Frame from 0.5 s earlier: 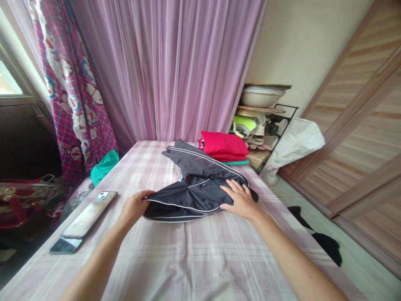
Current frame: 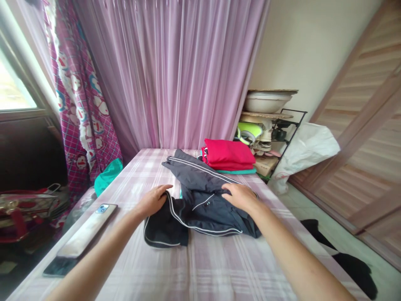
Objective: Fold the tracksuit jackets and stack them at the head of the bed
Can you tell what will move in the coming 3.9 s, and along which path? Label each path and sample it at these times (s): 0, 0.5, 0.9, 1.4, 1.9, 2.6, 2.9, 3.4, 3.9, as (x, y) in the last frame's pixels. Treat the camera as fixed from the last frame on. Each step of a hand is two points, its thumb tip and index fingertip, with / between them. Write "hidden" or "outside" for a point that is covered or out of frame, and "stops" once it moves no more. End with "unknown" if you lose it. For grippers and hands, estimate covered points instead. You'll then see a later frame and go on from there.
dark tracksuit jacket with mint panels: (204, 203) (202, 208) (208, 206) (210, 197) (226, 206) (230, 208) (225, 203) (205, 201) (201, 199)
left hand: (166, 196)/(174, 188) (173, 194)/(179, 189) (177, 185)/(179, 181) (179, 182)/(180, 184) (179, 163)/(178, 164) (177, 173)/(179, 172) (158, 153)/(157, 158) (166, 173)/(165, 170) (165, 202)/(173, 196)
right hand: (223, 195)/(220, 190) (211, 175)/(210, 174) (234, 177)/(233, 167) (228, 208)/(224, 212) (271, 205)/(260, 201) (274, 203)/(261, 199) (268, 196)/(258, 192) (248, 187)/(243, 187) (246, 177)/(247, 178)

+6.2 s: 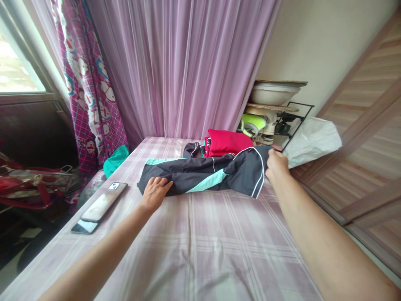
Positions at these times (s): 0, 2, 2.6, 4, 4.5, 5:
dark tracksuit jacket with mint panels: (204, 176) (194, 203) (193, 195) (197, 198) (198, 191) (206, 180)
left hand: (168, 187)/(173, 185) (155, 185)/(153, 189) (164, 162)/(162, 158) (173, 195)/(173, 184) (177, 217)/(183, 204) (154, 202)/(155, 200)

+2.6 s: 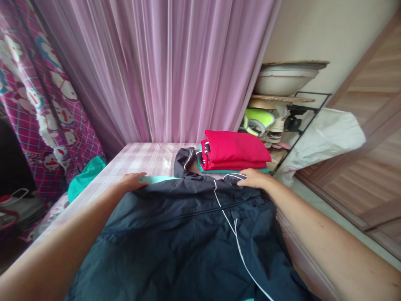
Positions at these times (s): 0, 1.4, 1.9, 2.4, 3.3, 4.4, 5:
dark tracksuit jacket with mint panels: (191, 230) (196, 242) (197, 240) (209, 224) (197, 216) (200, 226) (197, 212)
left hand: (147, 181)/(146, 174) (159, 239)/(159, 218) outside/(173, 264) (119, 275)/(127, 263) (113, 235)/(110, 230) (117, 242)/(114, 238) (117, 230)/(115, 228)
right hand: (239, 183)/(237, 179) (261, 234)/(261, 220) (299, 170)/(294, 167) (294, 145)/(294, 142) (271, 223)/(265, 224) (242, 166)/(239, 165) (241, 152)/(243, 137)

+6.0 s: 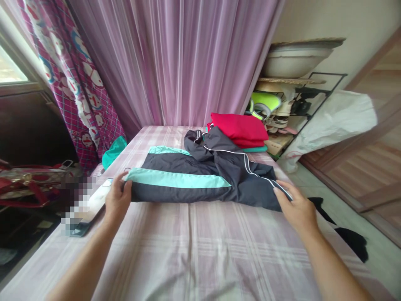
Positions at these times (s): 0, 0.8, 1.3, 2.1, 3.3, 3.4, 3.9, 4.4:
dark tracksuit jacket with mint panels: (204, 174) (206, 186) (206, 186) (205, 184) (201, 187) (202, 187) (206, 192) (206, 188)
left hand: (130, 182)/(127, 175) (182, 203)/(185, 191) (171, 203)/(170, 190) (158, 194)/(157, 187) (163, 200)/(163, 188) (162, 200)/(162, 188) (199, 169)/(196, 167) (162, 169)/(154, 156)
right hand: (275, 191)/(274, 185) (215, 201)/(214, 186) (234, 196)/(233, 185) (213, 206)/(210, 194) (239, 161)/(238, 152) (237, 154)/(235, 156) (221, 180)/(214, 180) (252, 200)/(246, 187)

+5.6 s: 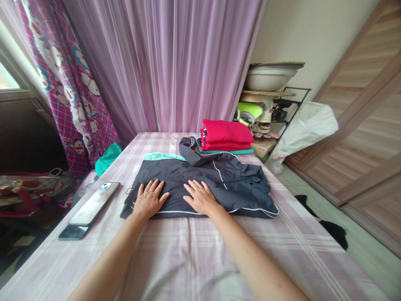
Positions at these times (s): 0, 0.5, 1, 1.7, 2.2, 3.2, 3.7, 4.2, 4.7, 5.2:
gold-backed smartphone: (95, 203) (95, 203) (95, 203) (95, 203) (95, 203) (95, 203) (97, 201) (97, 195) (110, 189) (110, 185)
left hand: (168, 193)/(164, 182) (171, 195)/(166, 183) (171, 195)/(167, 183) (150, 196)/(149, 190) (151, 198)/(151, 189) (152, 198)/(150, 191) (111, 195)/(99, 195) (113, 192)/(96, 188) (95, 182)/(121, 177) (98, 179)/(119, 177)
right hand: (183, 197)/(184, 185) (231, 191)/(231, 189) (242, 192)/(245, 196) (245, 191)/(244, 193) (166, 194)/(166, 182) (226, 169)/(226, 167) (223, 170)/(224, 168) stops

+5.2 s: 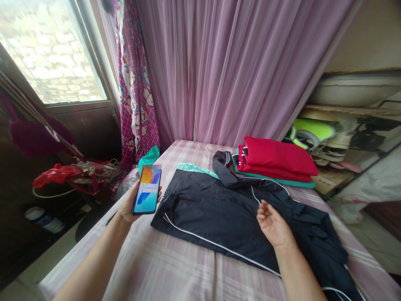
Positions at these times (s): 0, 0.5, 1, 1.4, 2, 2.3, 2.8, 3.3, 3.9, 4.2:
dark tracksuit jacket with mint panels: (241, 222) (241, 222) (241, 222) (241, 222) (241, 222) (241, 222) (241, 222) (241, 222) (231, 216) (224, 211)
gold-backed smartphone: (148, 190) (150, 177) (150, 178) (150, 178) (135, 194) (127, 209) stops
left hand: (140, 182)/(156, 182) (158, 179)/(151, 173) (160, 179)/(151, 175) (159, 179)/(152, 174) (145, 193)/(139, 187) (137, 206)/(131, 200) (140, 206)/(132, 195) (195, 199)/(194, 191) (196, 203)/(195, 192) (195, 204)/(194, 193)
right hand: (263, 203)/(264, 201) (261, 203)/(262, 201) (261, 203)/(262, 201) (261, 203)/(261, 201) (261, 203)/(261, 201) (262, 204)/(262, 201) (261, 202)/(261, 201) (256, 204)/(256, 202) (234, 185)/(238, 177) (237, 162)/(235, 159)

